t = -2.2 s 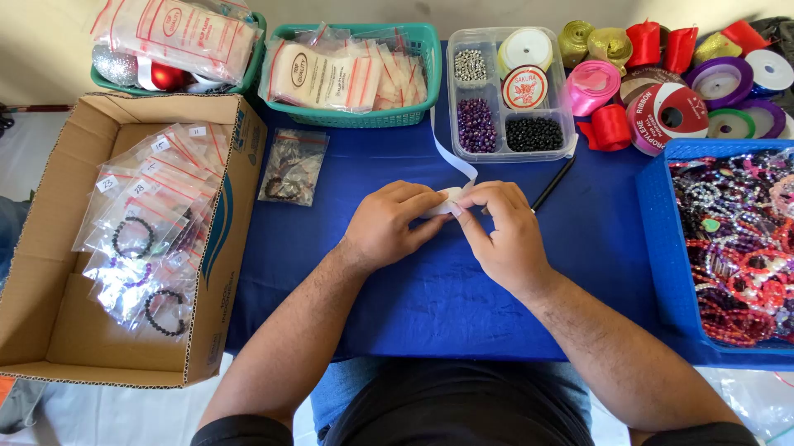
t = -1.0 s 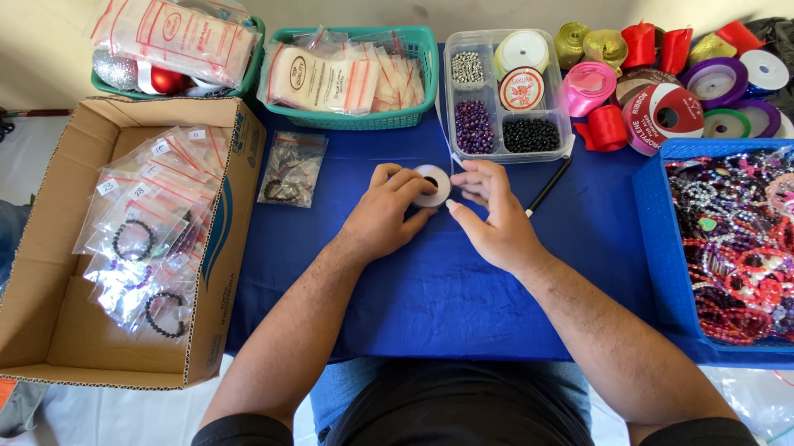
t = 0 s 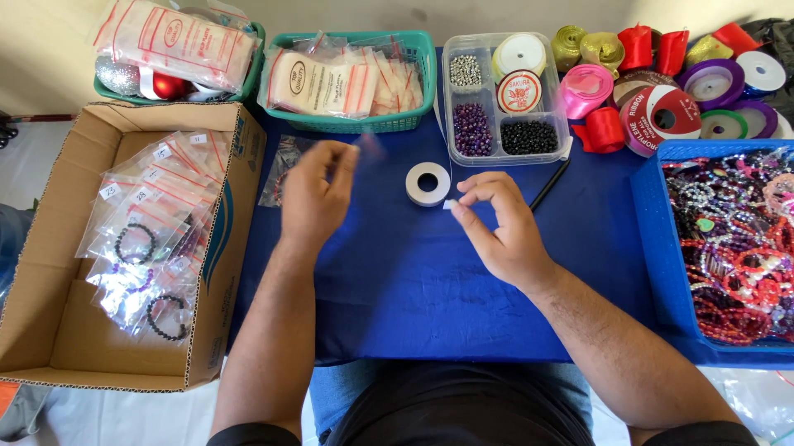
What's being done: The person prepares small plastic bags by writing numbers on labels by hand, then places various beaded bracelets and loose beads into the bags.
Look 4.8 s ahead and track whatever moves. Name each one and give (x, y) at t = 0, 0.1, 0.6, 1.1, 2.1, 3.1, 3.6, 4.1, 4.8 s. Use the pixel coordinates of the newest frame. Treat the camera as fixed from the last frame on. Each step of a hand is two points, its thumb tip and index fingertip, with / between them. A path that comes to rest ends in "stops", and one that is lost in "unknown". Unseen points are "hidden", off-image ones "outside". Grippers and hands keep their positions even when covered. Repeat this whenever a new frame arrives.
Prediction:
white label roll: (427, 183) (427, 183) (427, 183) (427, 183) (427, 183) (427, 183) (431, 184) (440, 197) (440, 216)
black marker pen: (550, 185) (550, 185) (550, 185) (550, 185) (550, 185) (550, 185) (544, 209) (512, 185) (488, 196)
bag with dark bead bracelet: (347, 167) (387, 184) (431, 247) (433, 249) (432, 252) (240, 242) (133, 236) stops
small white label numbered 29: (448, 204) (445, 214) (443, 221) (444, 221) (445, 218) (243, 214) (136, 212) stops
left hand: (351, 152)/(350, 157) (377, 169)/(384, 172) (426, 209)/(442, 224) (433, 215)/(449, 227) (436, 229)/(438, 235) (257, 225)/(219, 188) (416, 218)/(430, 178) (435, 217)/(436, 197) (437, 231)/(441, 210)
right hand: (455, 209)/(467, 203) (453, 219)/(464, 213) (454, 223)/(458, 219) (450, 223)/(455, 220) (457, 218)/(468, 199) (468, 207)/(477, 192) (536, 189)/(553, 197) (491, 213)/(485, 190) (462, 230)/(466, 207)

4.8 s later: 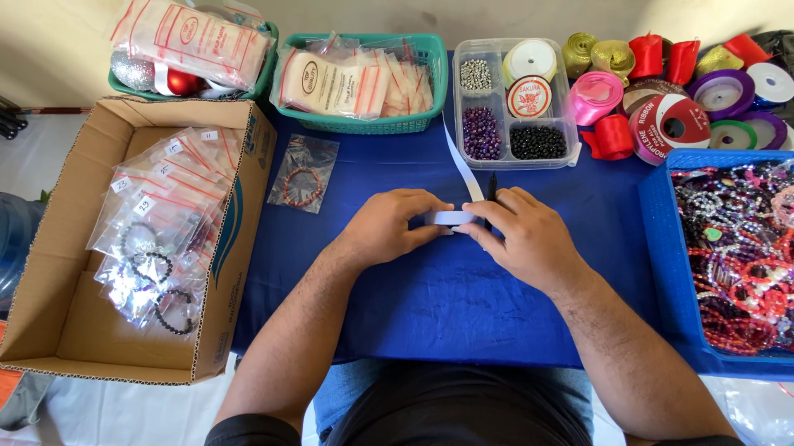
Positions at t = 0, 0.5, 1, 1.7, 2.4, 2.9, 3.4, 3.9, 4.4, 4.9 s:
black marker pen: (491, 198) (523, 204) (509, 245) (510, 247) (509, 250) (514, 245) (511, 246) (540, 200) (552, 186) (552, 186)
right hand: (465, 232)/(469, 210) (502, 218)/(515, 189) (472, 233)/(471, 220) (470, 236)/(476, 226) (469, 237)/(475, 227) (474, 228)/(481, 224) (471, 233)/(478, 224) (565, 193)/(568, 166) (547, 189)/(553, 171) (454, 226)/(467, 200)

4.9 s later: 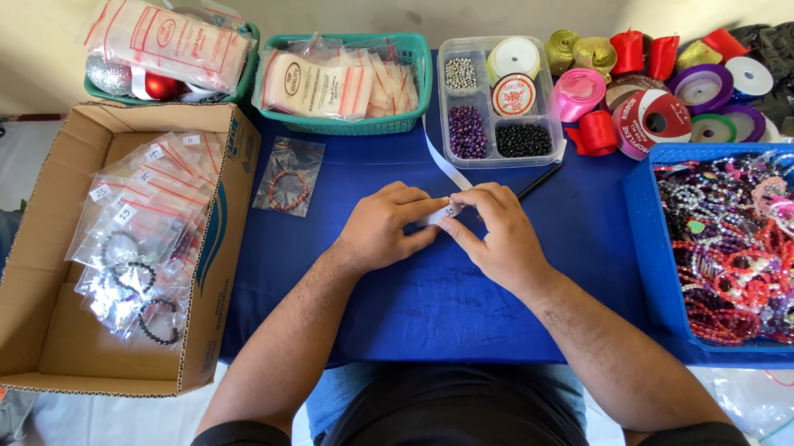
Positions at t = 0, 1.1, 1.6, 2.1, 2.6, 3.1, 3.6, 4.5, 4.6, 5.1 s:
white label roll: (437, 214) (439, 209) (438, 209) (437, 209) (438, 208) (422, 178) (399, 188) (424, 156) stops
bag with red bead bracelet: (289, 178) (289, 178) (289, 178) (289, 178) (289, 178) (289, 178) (289, 178) (302, 159) (302, 160) (419, 213)
small white label numbered 30: (449, 211) (453, 204) (453, 204) (451, 203) (453, 200) (467, 191) (449, 211) (465, 199) (464, 197) (447, 223)
left hand: (434, 231)/(447, 203) (438, 228)/(444, 196) (438, 229)/(444, 197) (439, 227)/(446, 197) (438, 227)/(446, 197) (425, 208)/(430, 177) (410, 219)/(410, 190) (328, 168)/(304, 150) (323, 170)/(298, 158) (405, 186)/(421, 188)
right hand: (444, 224)/(456, 197) (453, 212)/(459, 196) (452, 213)/(461, 202) (453, 212)/(461, 198) (453, 215)/(459, 209) (470, 198)/(475, 190) (451, 215)/(461, 181) (467, 202)/(477, 177) (467, 201)/(478, 184) (457, 226)/(465, 219)

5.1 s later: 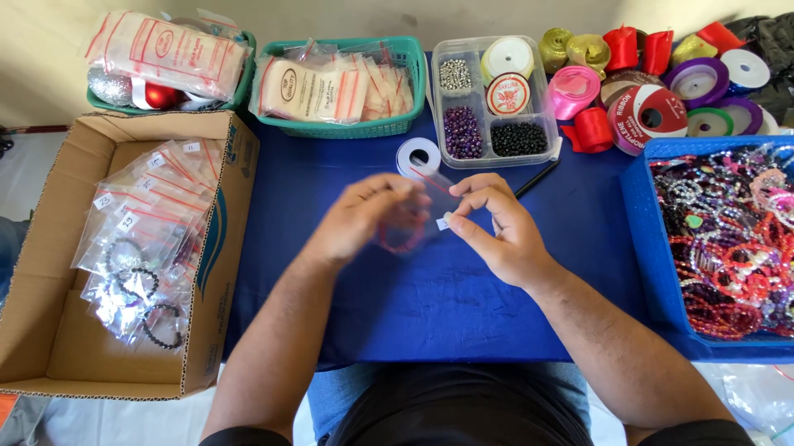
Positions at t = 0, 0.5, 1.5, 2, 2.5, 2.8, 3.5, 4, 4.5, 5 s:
bag with red bead bracelet: (413, 213) (434, 240) (434, 247) (428, 237) (166, 207) (171, 248) (180, 288) stops
small white label numbered 30: (443, 223) (448, 215) (442, 215) (435, 210) (349, 225) (298, 234) (177, 255) stops
left hand: (401, 187)/(417, 188) (431, 219)/(442, 217) (434, 224)/(443, 228) (427, 222)/(433, 225) (148, 181)/(159, 178) (175, 221)/(161, 210) (179, 225)/(172, 206) (224, 203)/(207, 186) (412, 207)/(395, 215) (424, 213)/(405, 220)
right hand: (452, 226)/(460, 218) (460, 210)/(460, 211) (450, 216)/(463, 206) (466, 203)/(472, 192) (464, 200)/(473, 186) (458, 206)/(464, 193) (453, 209)/(458, 199) (451, 213)/(457, 200) (433, 240)/(439, 231) (506, 270)/(510, 253)

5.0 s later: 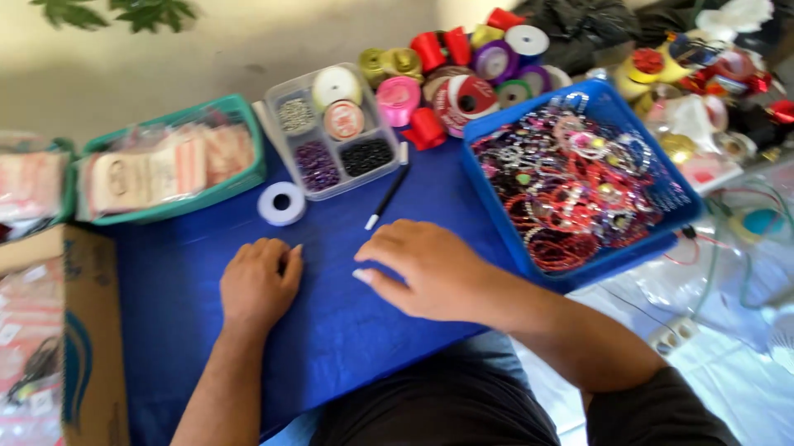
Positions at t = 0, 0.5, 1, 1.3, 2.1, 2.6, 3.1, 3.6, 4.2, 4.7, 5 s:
purple and silver bead bracelet: hidden hidden (535, 195) (460, 176) (307, 235) (290, 247) (294, 252) (305, 265) (302, 264) (321, 278) (325, 282)
left hand: (301, 250)/(285, 264) (297, 249)/(282, 262) (297, 249)/(281, 262) (297, 249)/(283, 260) (302, 254)/(308, 244) (305, 262)/(291, 245) (294, 250)/(280, 240) (293, 253)/(296, 238) (293, 270)/(288, 254) (314, 279)/(303, 274) (267, 213)/(258, 216)
right hand: (363, 280)/(364, 263) (530, 210)/(549, 201) (534, 173)/(545, 172) (473, 167)/(475, 170) (314, 229)/(305, 203) (308, 235)/(307, 238) (309, 259)/(296, 249) (313, 261)/(316, 260) (321, 255)/(319, 245) (338, 274)/(343, 255) (332, 266)/(340, 251)

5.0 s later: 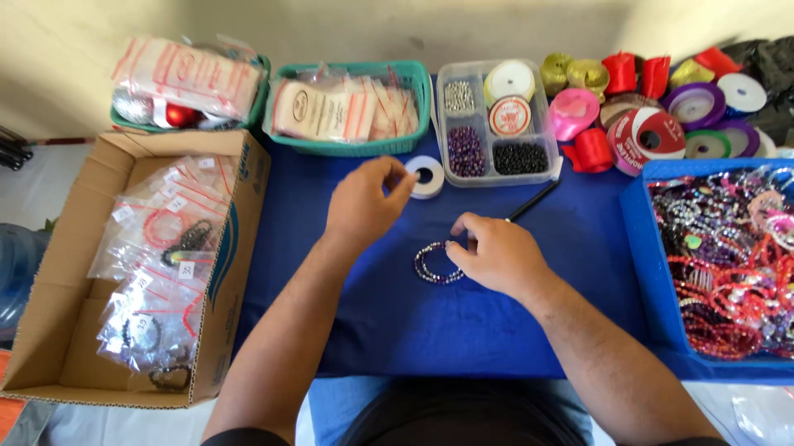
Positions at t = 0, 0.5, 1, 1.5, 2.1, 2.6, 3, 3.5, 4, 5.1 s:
empty clear zip bag: hidden hidden hidden (380, 83) (428, 225) (415, 229) (441, 243) (431, 253) (420, 242) (421, 247)
left hand: (415, 179)/(403, 179) (391, 125)/(383, 111) (383, 111)/(374, 109) (382, 75)/(375, 78) (406, 174)/(409, 183) (391, 194)/(400, 195) (427, 232)/(426, 200) (425, 234)/(428, 238) (412, 219)/(421, 222) (428, 292)/(430, 231)
right hand: (449, 251)/(459, 239) (448, 248)/(455, 245) (445, 247)/(453, 245) (443, 244)/(453, 244) (449, 225)/(455, 213) (447, 222)/(443, 222) (454, 219)/(454, 239) (465, 227)/(446, 233) (458, 233)/(457, 227) (448, 267)/(432, 229)

